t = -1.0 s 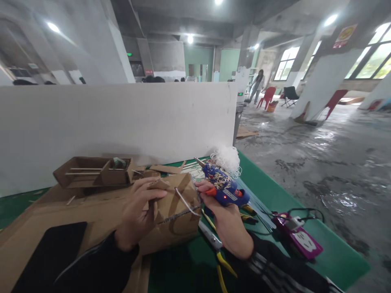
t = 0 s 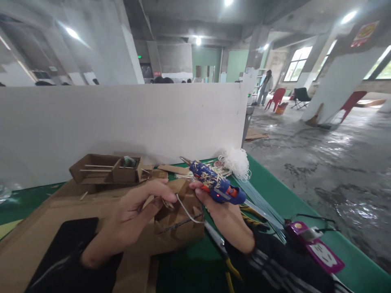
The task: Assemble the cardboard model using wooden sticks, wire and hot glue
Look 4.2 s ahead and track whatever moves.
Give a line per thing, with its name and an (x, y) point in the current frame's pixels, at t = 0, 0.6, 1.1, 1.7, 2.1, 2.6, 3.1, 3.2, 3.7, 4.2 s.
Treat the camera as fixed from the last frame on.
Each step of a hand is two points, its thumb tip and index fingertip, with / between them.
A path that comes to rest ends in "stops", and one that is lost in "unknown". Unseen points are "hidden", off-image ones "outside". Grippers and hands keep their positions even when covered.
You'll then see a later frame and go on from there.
cardboard box model with white wire: (177, 215) (176, 215) (180, 212) (176, 215) (176, 214) (178, 214) (179, 213) (179, 213) (175, 220) (171, 225)
blue hot glue gun: (217, 183) (224, 189) (224, 186) (223, 189) (224, 188) (224, 187) (224, 186) (224, 187) (236, 186) (248, 283)
left hand: (162, 197)/(171, 201) (162, 201)/(169, 210) (159, 204)/(168, 210) (160, 215)/(162, 219) (159, 215)/(161, 222) (160, 212)/(164, 219) (160, 213)/(165, 221) (160, 215)/(165, 221) (160, 220)/(164, 224) (158, 220)/(163, 224)
right hand: (196, 187)/(190, 186) (198, 190)/(191, 184) (200, 188)/(191, 183) (198, 188)/(190, 184) (199, 188)/(191, 184) (199, 189)/(191, 184) (200, 189)/(191, 185) (200, 189)/(191, 184) (209, 189)/(201, 186) (228, 261)/(229, 265)

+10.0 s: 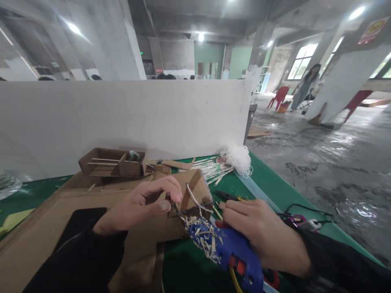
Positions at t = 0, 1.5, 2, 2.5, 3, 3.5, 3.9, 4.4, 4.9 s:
right hand: (224, 236)/(232, 238) (223, 232)/(230, 237) (222, 230)/(231, 238) (224, 230)/(230, 237) (224, 228)/(232, 237) (224, 225)/(235, 238) (221, 225)/(234, 237) stops

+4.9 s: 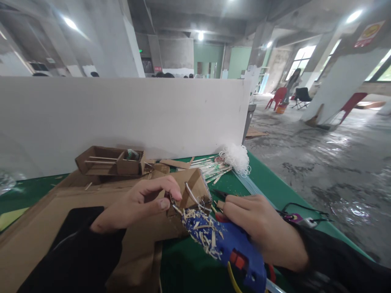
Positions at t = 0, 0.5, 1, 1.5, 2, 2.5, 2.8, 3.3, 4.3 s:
right hand: (220, 221)/(233, 235) (219, 222)/(233, 235) (221, 221)/(235, 235) (221, 224)/(232, 234) (223, 231)/(229, 234) (221, 232)/(227, 234) (221, 233)/(226, 235) stops

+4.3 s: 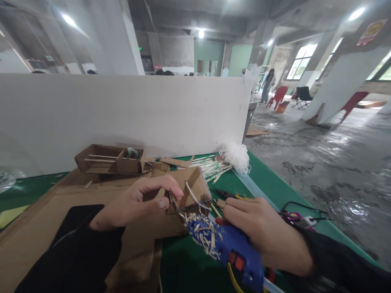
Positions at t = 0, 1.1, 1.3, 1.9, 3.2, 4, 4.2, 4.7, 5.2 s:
blue hot glue gun: (223, 243) (225, 238) (233, 235) (273, 183) (248, 189) (246, 191) stops
left hand: (172, 200)/(182, 202) (171, 201)/(181, 203) (171, 200)/(181, 203) (171, 200)/(181, 202) (169, 188)/(183, 184) (171, 187)/(182, 187) (169, 190)/(181, 187) (170, 189)/(177, 197) (170, 189)/(174, 199)
right hand: (222, 234)/(227, 235) (219, 233)/(231, 234) (222, 234)/(236, 234) (250, 183)/(246, 187) (236, 192)/(243, 201) (236, 191)/(242, 202) (236, 192)/(240, 201) (235, 193)/(239, 201) (233, 196)/(239, 201)

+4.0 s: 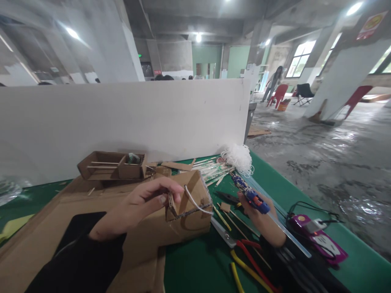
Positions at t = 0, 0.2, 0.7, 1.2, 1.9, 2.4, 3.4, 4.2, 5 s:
left hand: (170, 195)/(182, 194) (169, 198)/(182, 194) (170, 196)/(178, 205) (169, 196)/(174, 206) (170, 198)/(179, 198) (171, 196)/(181, 197) (171, 196)/(181, 198) stops

